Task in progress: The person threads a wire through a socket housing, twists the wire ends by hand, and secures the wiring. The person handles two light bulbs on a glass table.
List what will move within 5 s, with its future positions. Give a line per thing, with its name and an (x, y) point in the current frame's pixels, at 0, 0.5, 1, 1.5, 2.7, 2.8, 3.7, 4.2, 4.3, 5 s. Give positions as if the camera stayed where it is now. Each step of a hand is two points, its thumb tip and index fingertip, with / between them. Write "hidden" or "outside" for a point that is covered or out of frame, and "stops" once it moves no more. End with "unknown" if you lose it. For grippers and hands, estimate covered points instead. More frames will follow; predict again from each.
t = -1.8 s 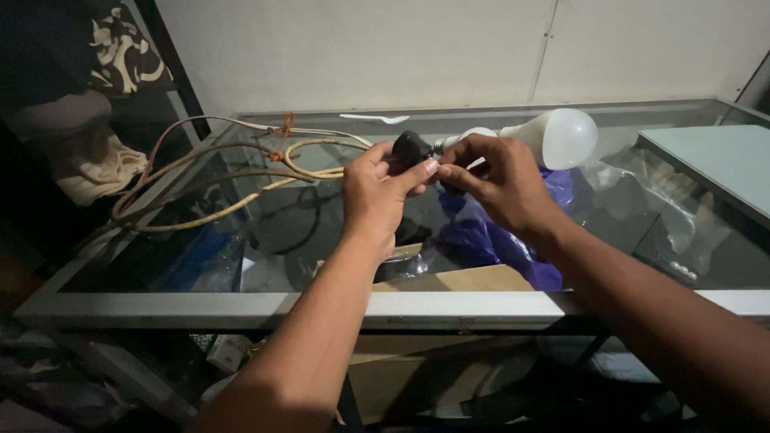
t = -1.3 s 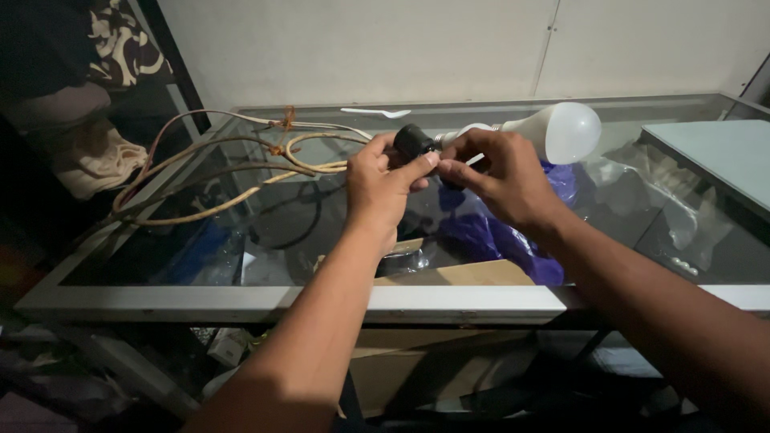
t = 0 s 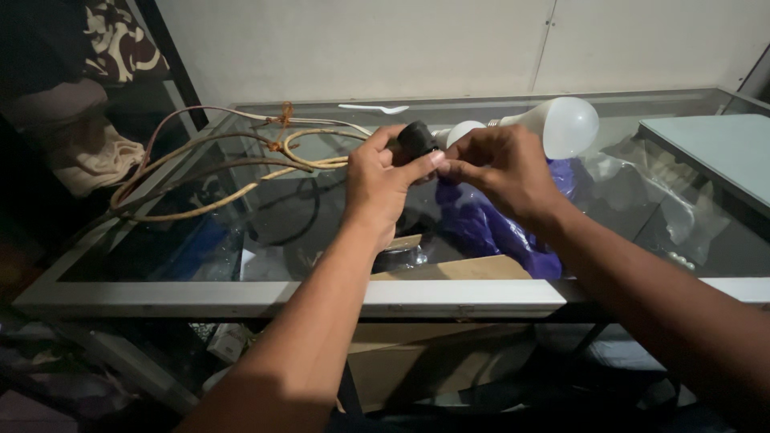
left hand: (438, 157)/(421, 133) (444, 157)/(421, 123) (442, 159)/(415, 120) (434, 155)/(414, 137) (438, 146)/(412, 133) (431, 135)/(418, 135) (441, 159)/(420, 124) (436, 157)/(425, 121) (435, 153)/(423, 125) (438, 154)/(402, 124)
right hand: (442, 168)/(444, 165) (496, 129)/(501, 127) (472, 183)/(449, 165) (451, 191)/(437, 157) (438, 176)/(442, 149) (440, 167)/(449, 138) (440, 174)/(453, 145) stops

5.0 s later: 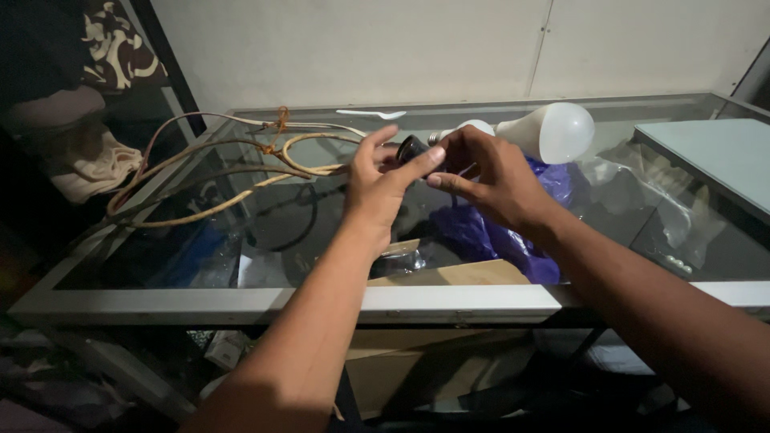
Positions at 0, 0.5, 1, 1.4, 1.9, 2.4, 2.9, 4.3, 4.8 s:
black lamp socket: (416, 153) (421, 152) (419, 149) (415, 154) (417, 158) (418, 154) (424, 147) (421, 147) (399, 169)
small white light bulb: (472, 129) (472, 129) (472, 129) (472, 129) (472, 129) (472, 129) (472, 129) (466, 146) (468, 147)
left hand: (432, 161)/(396, 131) (425, 166)/(400, 117) (435, 165)/(394, 120) (429, 161)/(394, 125) (433, 160)/(407, 142) (430, 165)/(401, 126) (426, 155)/(395, 132) (431, 175)/(429, 130) (402, 192)/(414, 157)
right hand: (431, 182)/(441, 153) (434, 180)/(445, 149) (434, 177)/(443, 146) (433, 180)/(443, 151) (431, 187)/(434, 152) (428, 195)/(443, 149) (436, 170)/(431, 163) (475, 156)/(485, 127) (468, 181)/(475, 136)

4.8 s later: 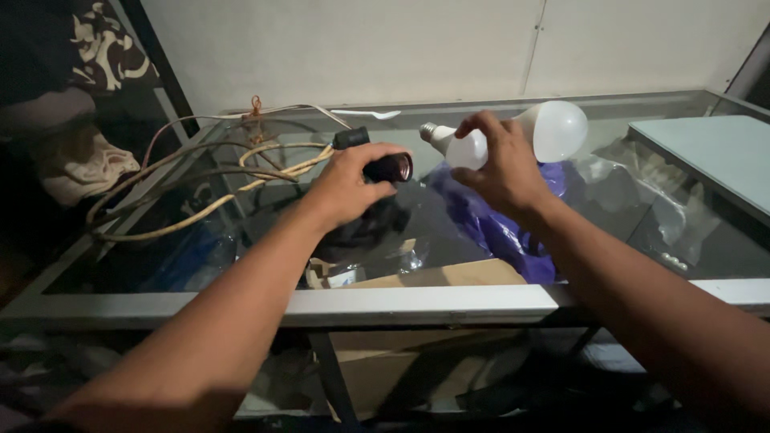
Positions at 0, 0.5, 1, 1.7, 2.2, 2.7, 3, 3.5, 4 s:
black lamp socket: (390, 167) (397, 153) (390, 152) (387, 148) (375, 138) (375, 138) (382, 132) (390, 146) (391, 150)
small white light bulb: (460, 146) (404, 125) (418, 128) (436, 128) (414, 103) (412, 95) (422, 97) (435, 121) (436, 130)
large white light bulb: (549, 130) (549, 130) (549, 130) (549, 130) (492, 151) (444, 173) (440, 185) stops
left hand: (393, 191)/(405, 156) (402, 166)/(400, 140) (395, 166)/(394, 142) (413, 163)/(402, 125) (403, 142)/(380, 115) (406, 134)/(378, 115) (407, 138)/(397, 118) (416, 156)/(401, 119) (413, 166)/(396, 140)
right hand: (460, 179)/(467, 134) (439, 140)/(414, 89) (419, 155)/(413, 105) (463, 91)/(467, 85) (500, 177)/(490, 124) (457, 190)/(451, 129) (483, 107)/(453, 123) (460, 129)/(456, 92) (460, 128)/(450, 105)

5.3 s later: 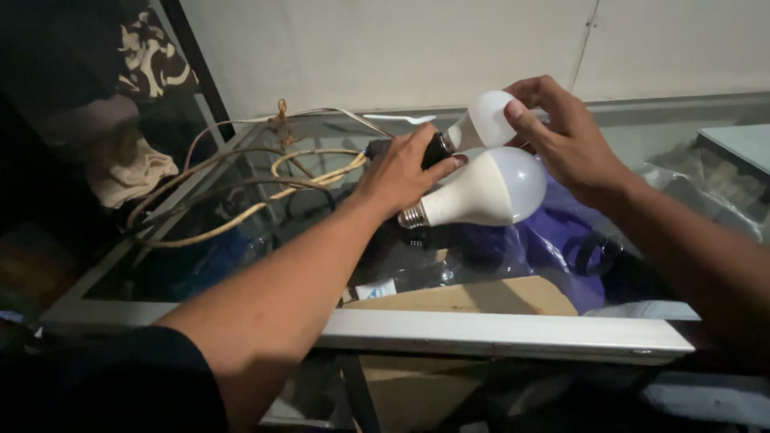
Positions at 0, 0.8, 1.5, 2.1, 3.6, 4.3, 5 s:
small white light bulb: (485, 121) (465, 104) (479, 119) stops
left hand: (461, 163)/(434, 147) (452, 145)/(421, 122) (449, 159)/(427, 115) (451, 161)/(429, 119) (457, 162)/(435, 141) (456, 163)/(432, 140) (458, 163)/(431, 122)
right hand: (509, 106)/(504, 97) (496, 80)/(478, 69) (504, 104)/(488, 102) (504, 106)/(492, 94) (501, 112)/(499, 95) (515, 74)/(496, 82) (522, 76)/(516, 89)

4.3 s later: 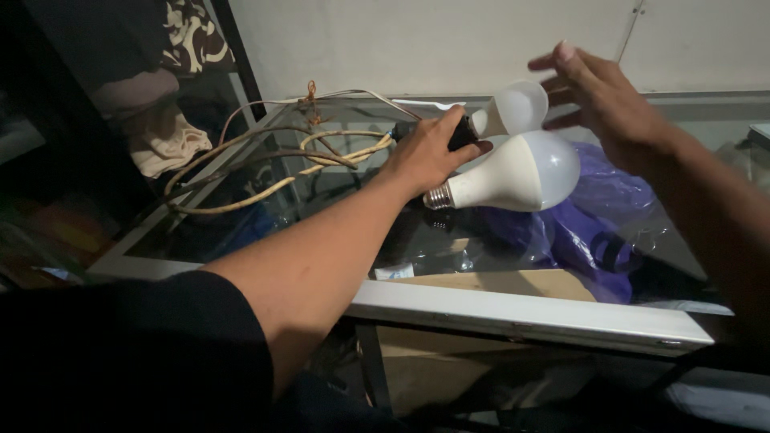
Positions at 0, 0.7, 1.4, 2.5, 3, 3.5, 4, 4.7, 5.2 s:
black lamp socket: (462, 131) (460, 131) (454, 123) (443, 117) (448, 134) (451, 145) (452, 134) stops
small white light bulb: (513, 109) (511, 108) (491, 76) (470, 70) (477, 111) (493, 141) (496, 127) (497, 114) (494, 109)
large white light bulb: (516, 174) (516, 174) (516, 174) (538, 172) (556, 132) (542, 136) stops
left hand: (485, 150)/(461, 127) (487, 150)/(461, 109) (492, 125)/(460, 106) (475, 118)/(452, 103) (469, 146)/(467, 106) (458, 161)/(478, 132) (448, 137)/(456, 115) (451, 146)/(451, 112) (458, 140)/(450, 111)
right hand: (555, 59)/(532, 68) (561, 61)/(553, 77) (578, 43)/(527, 78) (535, 152)/(513, 138) (536, 101)/(554, 103) (576, 49)/(565, 80) (487, 106)/(507, 105) (483, 139)/(487, 84) (490, 146)/(495, 77)

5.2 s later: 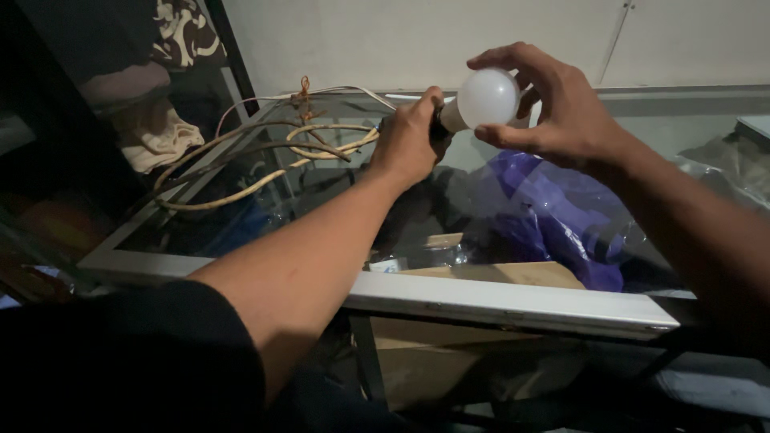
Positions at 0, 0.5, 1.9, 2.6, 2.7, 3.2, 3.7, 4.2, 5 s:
small white light bulb: (482, 101) (487, 109) (494, 101) (493, 98) (494, 98) (502, 71) (569, 80) hidden hidden
left hand: (448, 133)/(440, 104) (450, 139)/(438, 111) (443, 137)/(435, 108) (445, 139)/(436, 107) (444, 137)/(435, 112) (444, 132)/(434, 101) (465, 143)/(437, 115) (468, 140)/(447, 109) (452, 149)/(443, 109)
right hand: (476, 138)/(481, 69) (473, 118)/(486, 59) (498, 139)/(487, 71) (476, 135)/(485, 78) (477, 100)/(505, 44) (505, 98)/(509, 46) (570, 85)/(579, 63) (540, 75)/(528, 92) (562, 155)/(559, 143)

